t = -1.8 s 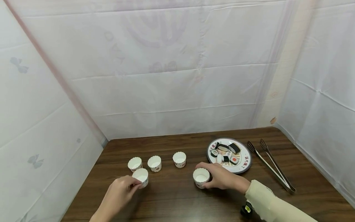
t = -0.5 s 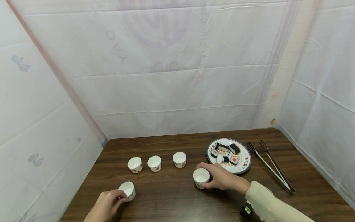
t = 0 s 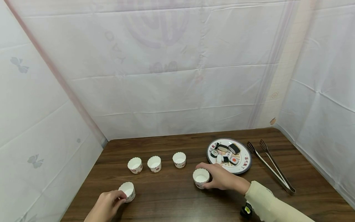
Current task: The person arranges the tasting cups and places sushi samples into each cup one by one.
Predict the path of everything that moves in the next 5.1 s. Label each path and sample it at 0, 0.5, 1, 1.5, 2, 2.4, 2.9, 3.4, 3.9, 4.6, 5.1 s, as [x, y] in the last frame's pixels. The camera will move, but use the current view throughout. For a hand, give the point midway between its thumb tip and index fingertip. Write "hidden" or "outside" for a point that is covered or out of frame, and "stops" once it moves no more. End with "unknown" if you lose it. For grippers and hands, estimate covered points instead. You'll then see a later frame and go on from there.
white paper cup: hidden hidden hidden hidden hidden hidden [202, 177] [202, 177] [202, 177] [202, 176] [192, 169]
left hand: [121, 201] [125, 195] [137, 185] [155, 180] [174, 177] [188, 180] [194, 183] [193, 185] [193, 185] [192, 184] [186, 178]

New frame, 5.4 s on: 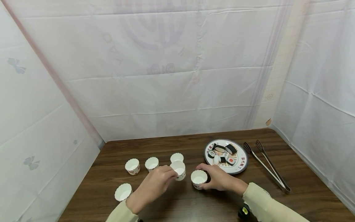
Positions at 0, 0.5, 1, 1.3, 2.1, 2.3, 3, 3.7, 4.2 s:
white paper cup: [178, 170] [162, 175] [156, 183] [154, 186] [150, 187] stops
left hand: [172, 178] [156, 184] [148, 192] [146, 195] [144, 197] [144, 197] [143, 197] [155, 186] [175, 178]

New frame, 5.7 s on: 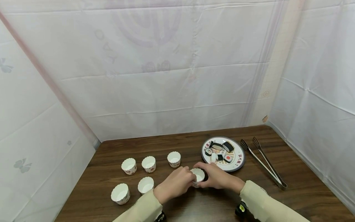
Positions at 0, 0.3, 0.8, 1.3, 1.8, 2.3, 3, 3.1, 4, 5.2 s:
white paper cup: [197, 177] [198, 177] [197, 177] [197, 176] [197, 176] [197, 175] [186, 167] [183, 167] [174, 181] [174, 185]
left hand: [188, 185] [189, 186] [189, 186] [189, 185] [189, 185] [187, 184] [182, 177] [179, 178] [169, 190] [167, 197]

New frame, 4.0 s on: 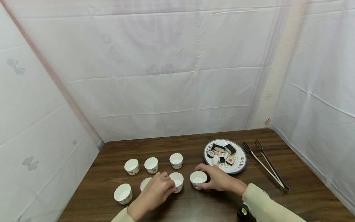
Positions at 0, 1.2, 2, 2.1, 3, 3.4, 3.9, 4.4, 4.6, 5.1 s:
stack of white paper cups: [198, 180] [197, 179] [193, 172] stops
left hand: [171, 191] [169, 197] [168, 198] [168, 197] [169, 197] [170, 189] [159, 186] [143, 183] [135, 183] [124, 186]
right hand: [192, 179] [191, 178] [186, 171] [186, 171] [187, 171] [187, 171] [193, 169] [202, 168] [210, 165] [232, 160]

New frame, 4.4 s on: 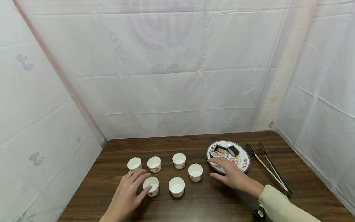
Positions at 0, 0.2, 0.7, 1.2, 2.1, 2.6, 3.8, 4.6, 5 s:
metal tongs: [270, 168] [270, 168] [270, 168] [270, 168] [260, 159] [260, 159] [251, 155] [248, 159] [249, 160]
left hand: [146, 182] [138, 182] [127, 185] [124, 189] [122, 192] stops
right hand: [205, 169] [213, 166] [235, 161] [253, 163] [261, 165] [261, 164] [262, 166] [260, 172] [260, 172]

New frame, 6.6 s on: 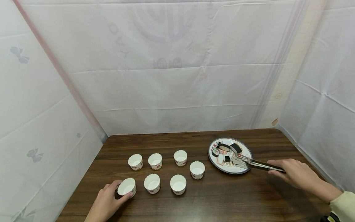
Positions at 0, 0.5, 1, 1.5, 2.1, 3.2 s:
metal tongs: [260, 165] [260, 164] [260, 164] [259, 161] [243, 152] [192, 155]
sushi roll with red center: [237, 160] [237, 160] [237, 160] [236, 157] [218, 152] [169, 157]
right hand: [264, 169] [265, 168] [263, 167] [262, 164] [245, 154] [193, 156]

